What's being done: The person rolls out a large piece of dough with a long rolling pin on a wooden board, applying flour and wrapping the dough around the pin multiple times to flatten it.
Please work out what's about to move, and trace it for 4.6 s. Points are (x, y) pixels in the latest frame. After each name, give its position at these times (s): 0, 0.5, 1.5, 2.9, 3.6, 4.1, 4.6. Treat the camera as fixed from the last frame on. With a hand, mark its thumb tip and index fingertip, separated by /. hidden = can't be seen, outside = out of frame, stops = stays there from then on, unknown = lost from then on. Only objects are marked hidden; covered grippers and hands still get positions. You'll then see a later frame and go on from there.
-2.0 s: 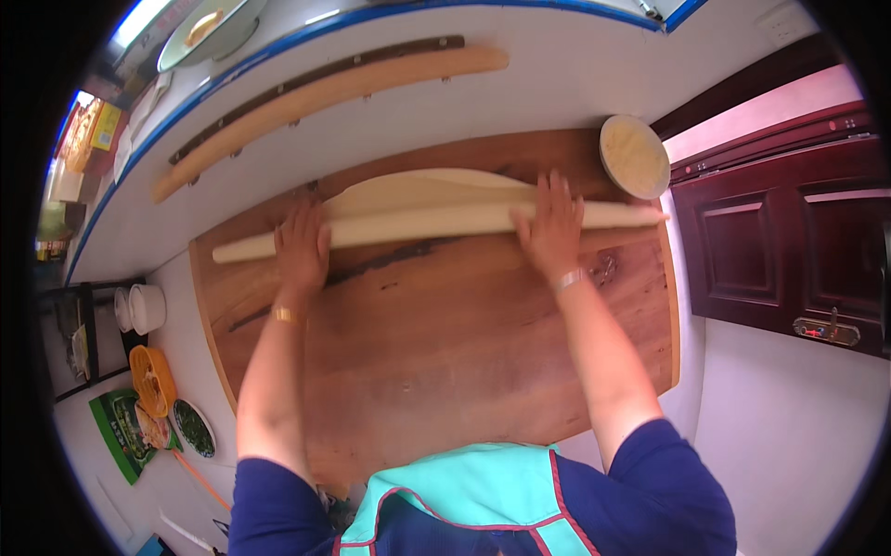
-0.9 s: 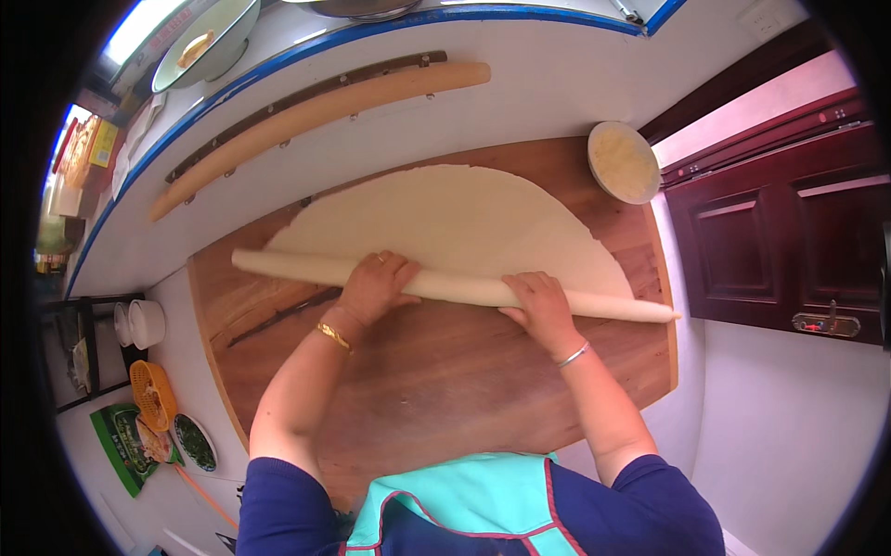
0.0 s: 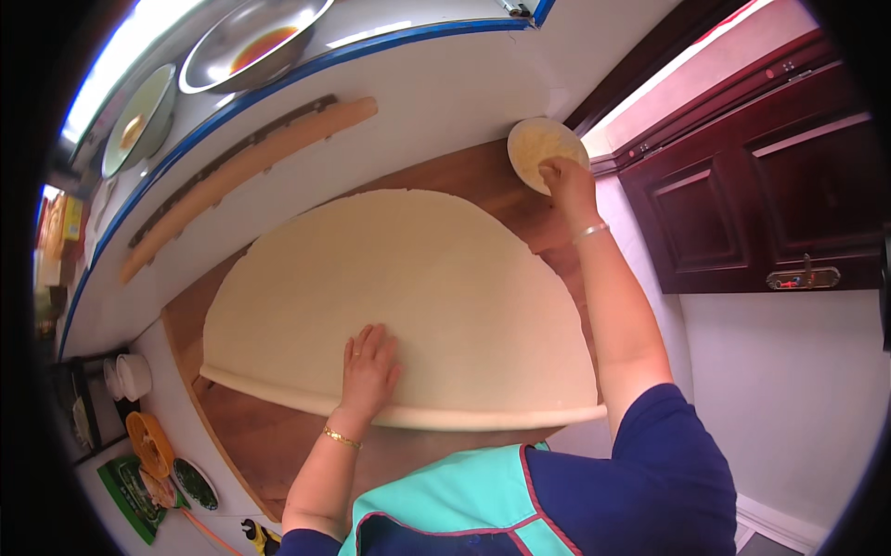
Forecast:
long thin wooden rolling pin: (397, 416) (418, 412) (418, 412) (368, 433) (388, 408) (393, 314) (352, 401)
large pale dough sheet: (397, 306) (429, 310) (429, 310) (377, 351) (378, 321) (383, 270) (394, 318)
left hand: (398, 365)/(396, 336) (492, 271)/(497, 248) (535, 245)/(535, 244) (349, 426)/(349, 423) (331, 407)/(339, 393) (324, 310)/(335, 291) (322, 370)/(325, 356)
right hand: (539, 170)/(540, 165) (552, 210)/(550, 207) (561, 222)/(559, 220) (479, 361)/(472, 354) (474, 420)/(465, 399) (467, 320)/(456, 295) (430, 427)/(420, 406)

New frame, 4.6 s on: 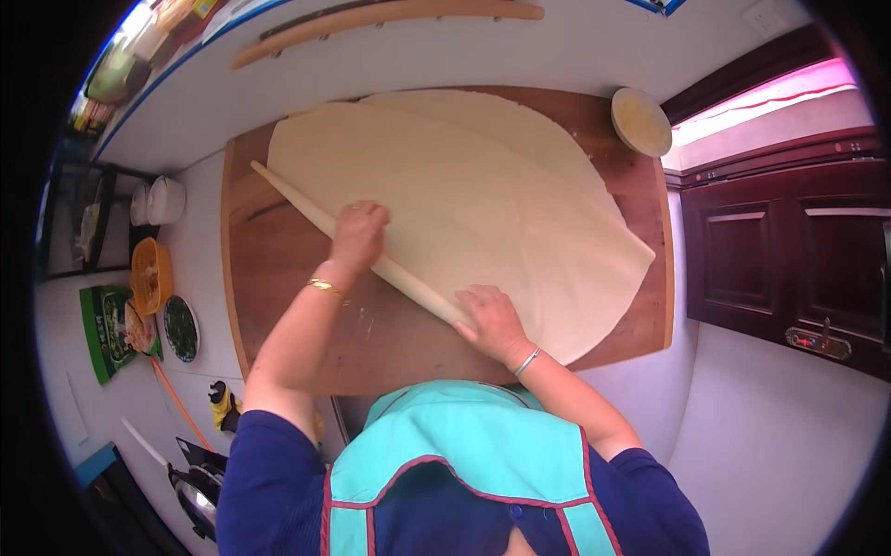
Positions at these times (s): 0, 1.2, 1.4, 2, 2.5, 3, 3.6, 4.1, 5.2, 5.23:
long thin wooden rolling pin: (393, 274) (518, 327) (522, 337) (522, 337) (522, 337) (522, 337) (522, 337) (501, 316) (497, 336) (499, 338)
large pale dough sheet: (459, 215) (449, 231) (449, 231) (449, 231) (449, 231) (449, 231) (449, 231) (450, 226) (457, 218) (460, 221)
left hand: (374, 235)/(383, 224) (486, 339)/(499, 330) (532, 296)/(538, 288) (614, 158)/(623, 153) (572, 252)/(580, 246) (450, 343)/(451, 335) (478, 357)/(481, 348) (487, 375)/(494, 361) (469, 350)/(477, 334) (471, 357)/(478, 340)
right hand: (461, 322)/(461, 296) (576, 330)/(567, 320) (601, 277)/(599, 270) (612, 134)/(608, 129) (638, 196)/(635, 197) (388, 204)/(385, 205) (524, 312)/(520, 305) (558, 325)/(548, 317) (492, 374)/(490, 341) (493, 379)/(491, 347)

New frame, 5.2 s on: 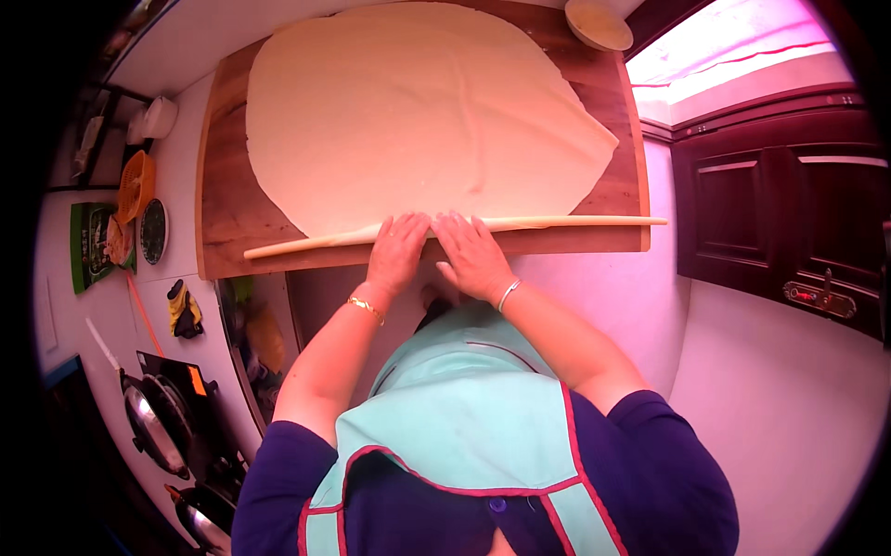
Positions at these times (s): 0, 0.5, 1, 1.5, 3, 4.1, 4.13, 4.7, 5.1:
long thin wooden rolling pin: (452, 227) (451, 239) (447, 229) (444, 183) (427, 221) (421, 239) (423, 238) (427, 240) (414, 238)
large pale dough sheet: (425, 122) (424, 126) (422, 120) (421, 102) (404, 122) (402, 132) (404, 131) (408, 131) (400, 132)
left hand: (418, 239)/(426, 218) (433, 257)/(428, 222) (430, 228)/(425, 193) (366, 172)/(354, 146) (380, 228)/(375, 202) (392, 251)/(402, 227) (392, 250)/(403, 227) (386, 253)/(399, 230) (372, 243)/(366, 213)
right hand: (441, 264)/(437, 222) (437, 269)/(437, 222) (437, 237)/(433, 199) (480, 168)/(499, 131) (498, 235)/(490, 212) (572, 241)/(561, 228) (574, 240)/(563, 226) (574, 246)/(572, 241) (549, 249)/(544, 228)

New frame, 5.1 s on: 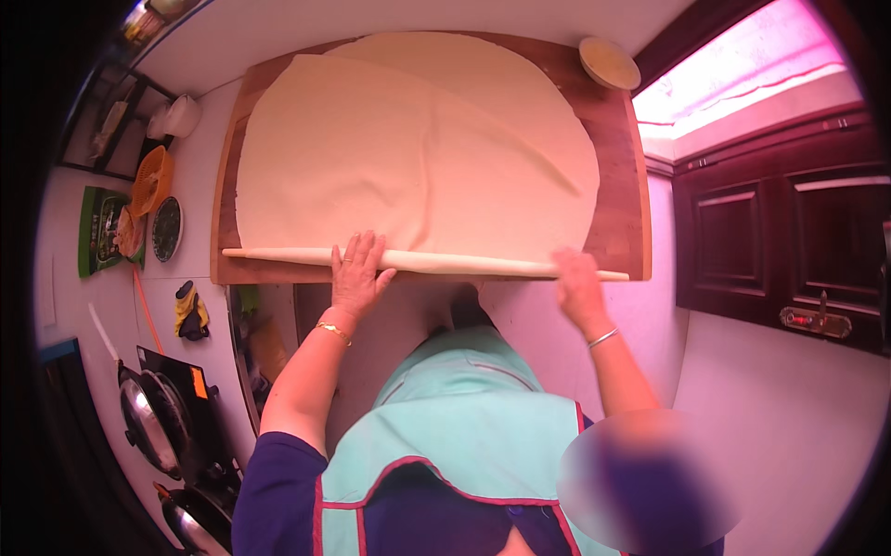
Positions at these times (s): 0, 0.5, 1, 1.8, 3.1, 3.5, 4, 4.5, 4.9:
long thin wooden rolling pin: (426, 261) (413, 227) (419, 252) (432, 248) (430, 258) (430, 236) (427, 260) (413, 169) (418, 112)
large pale dough sheet: (415, 160) (404, 142) (399, 150) (413, 151) (411, 165) (416, 158) (410, 172) (408, 125) (410, 96)
left hand: (386, 264)/(381, 234) (315, 245)/(309, 218) (311, 265)/(298, 238) (330, 258)/(317, 233) (352, 257)/(351, 231) (391, 256)/(387, 223) (381, 270)/(385, 240) (391, 169)/(383, 145) (381, 102)/(373, 91)
right hand: (554, 275)/(549, 255) (482, 246)/(474, 221) (501, 263)/(494, 241) (513, 263)/(511, 239) (491, 271)/(486, 239) (513, 249)/(506, 225) (483, 135)/(496, 111) (426, 167)/(435, 141) (411, 108)/(421, 86)

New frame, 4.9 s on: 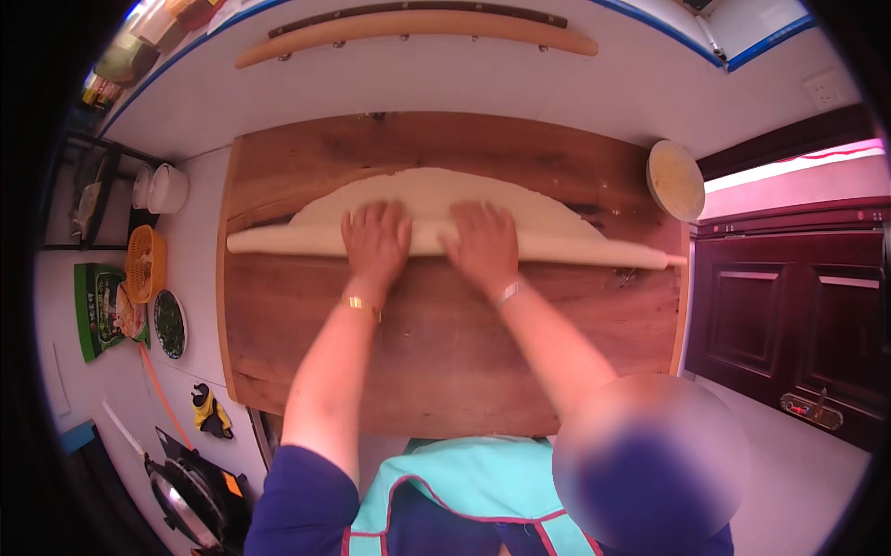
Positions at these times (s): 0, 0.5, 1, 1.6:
long thin wooden rolling pin: (448, 239) (442, 204) (446, 362) (464, 278)
large pale dough sheet: (439, 215) (432, 199) (440, 361) (459, 278)
left hand: (402, 219)/(392, 201) (375, 195)/(367, 193) (404, 338)/(401, 322) (387, 244)/(386, 223)
right hand: (440, 236)/(453, 204) (454, 227)/(466, 192) (455, 357)/(466, 332) (510, 268)/(514, 249)

